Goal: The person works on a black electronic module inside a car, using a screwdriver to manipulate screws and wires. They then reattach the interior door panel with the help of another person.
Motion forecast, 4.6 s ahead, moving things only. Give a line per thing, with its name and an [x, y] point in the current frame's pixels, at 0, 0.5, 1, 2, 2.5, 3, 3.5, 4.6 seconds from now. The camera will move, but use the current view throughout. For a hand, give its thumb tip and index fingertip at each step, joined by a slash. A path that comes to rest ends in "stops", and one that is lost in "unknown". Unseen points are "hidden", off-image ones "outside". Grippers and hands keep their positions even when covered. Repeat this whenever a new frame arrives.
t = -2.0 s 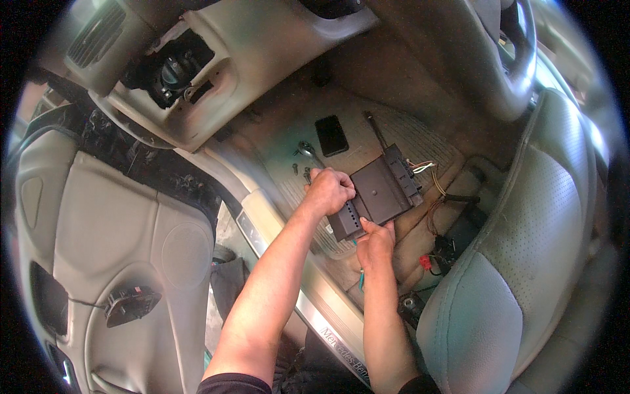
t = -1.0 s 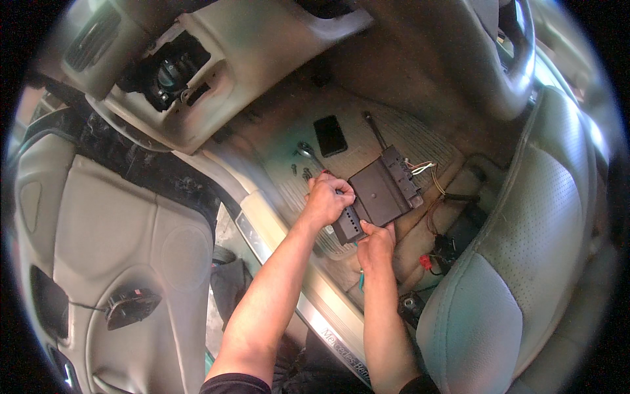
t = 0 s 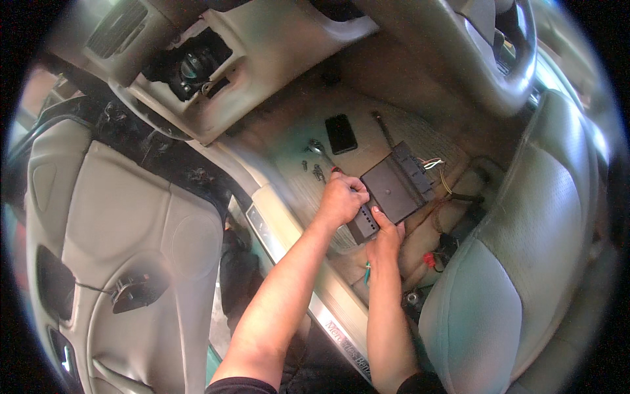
black-handled screwdriver: hidden hidden hidden hidden hidden [339, 208] [337, 216] [319, 187]
left hand: [365, 196]/[361, 191] [358, 195]/[356, 193] [360, 197]/[354, 192] [364, 200]/[357, 196] [365, 198]/[360, 197] [319, 170]/[306, 163] [342, 202]/[328, 202] [310, 200]/[313, 187]
right hand: [373, 209]/[387, 198] [371, 211]/[385, 200] [371, 210]/[385, 198] [374, 213]/[390, 202] [372, 212]/[390, 201] [383, 210]/[401, 203] [386, 209]/[394, 201] [383, 206]/[394, 195]

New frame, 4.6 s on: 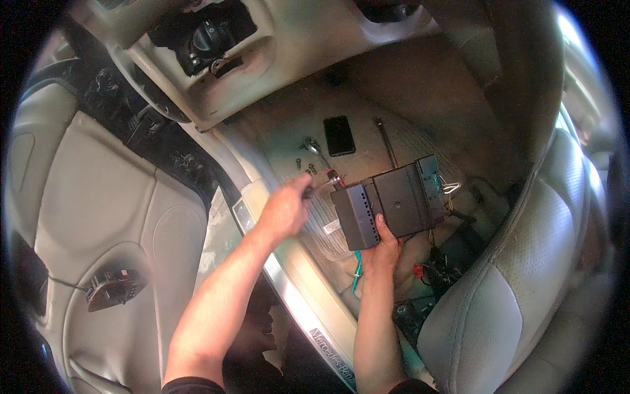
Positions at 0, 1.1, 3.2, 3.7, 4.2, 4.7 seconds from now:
left hand: [304, 201]/[309, 188] [374, 210]/[372, 203] [366, 205]/[365, 198] [369, 213]/[365, 206] [363, 212]/[359, 206] [362, 207]/[360, 205]
right hand: [379, 216]/[390, 205] [386, 223]/[369, 209] [376, 226]/[389, 212] [380, 230]/[394, 219] [376, 229]/[389, 218] [373, 226]/[386, 216]

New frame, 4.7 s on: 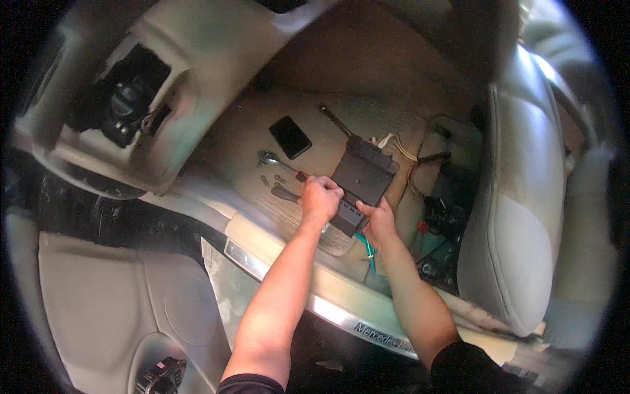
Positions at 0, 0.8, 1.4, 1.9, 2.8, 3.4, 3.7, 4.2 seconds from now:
left hand: [339, 191]/[336, 190] [334, 185]/[330, 178] [335, 189]/[332, 186] [339, 193]/[336, 190] [341, 195]/[338, 191] [338, 194]/[335, 190] stops

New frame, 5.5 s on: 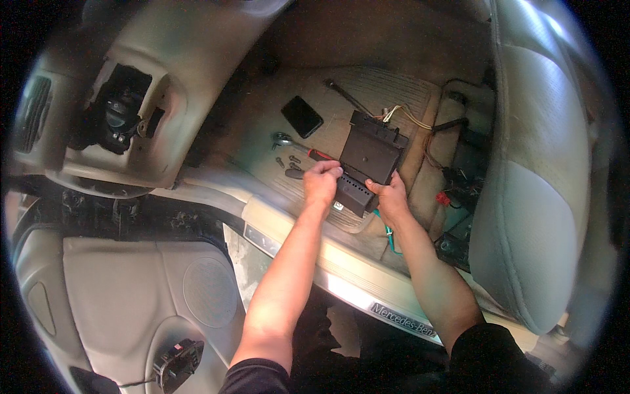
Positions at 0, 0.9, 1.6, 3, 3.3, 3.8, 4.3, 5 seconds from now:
left hand: [339, 169]/[339, 165] [344, 174]/[339, 173] [348, 177]/[345, 176] [350, 181]/[346, 181] stops
right hand: [366, 181]/[374, 166] [365, 183]/[376, 167] [359, 191]/[396, 166] [363, 185]/[405, 158] [363, 184]/[390, 147] [361, 182]/[379, 150] [358, 184]/[379, 149] [358, 181]/[370, 152]

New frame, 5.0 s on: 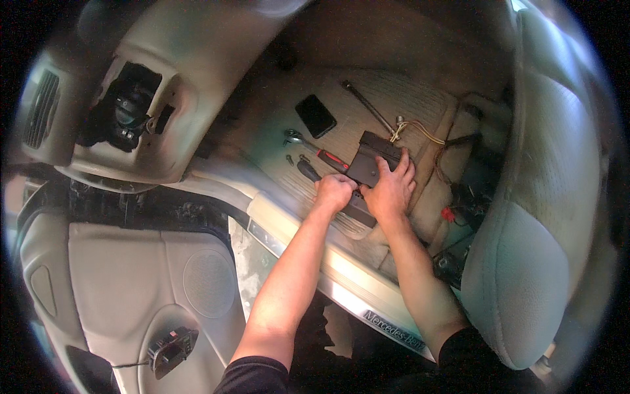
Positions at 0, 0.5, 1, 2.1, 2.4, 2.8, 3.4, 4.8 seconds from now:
black-handled screwdriver: [309, 172] [309, 172] [309, 172] [309, 172] [314, 183] [316, 177] [308, 179] [327, 171]
left hand: [355, 185]/[354, 183] [355, 185]/[355, 184] [351, 185]/[351, 182] [352, 182]/[350, 180] [311, 178]/[314, 171] [314, 181]/[315, 177] [290, 180]/[299, 169] [316, 174]/[316, 167]

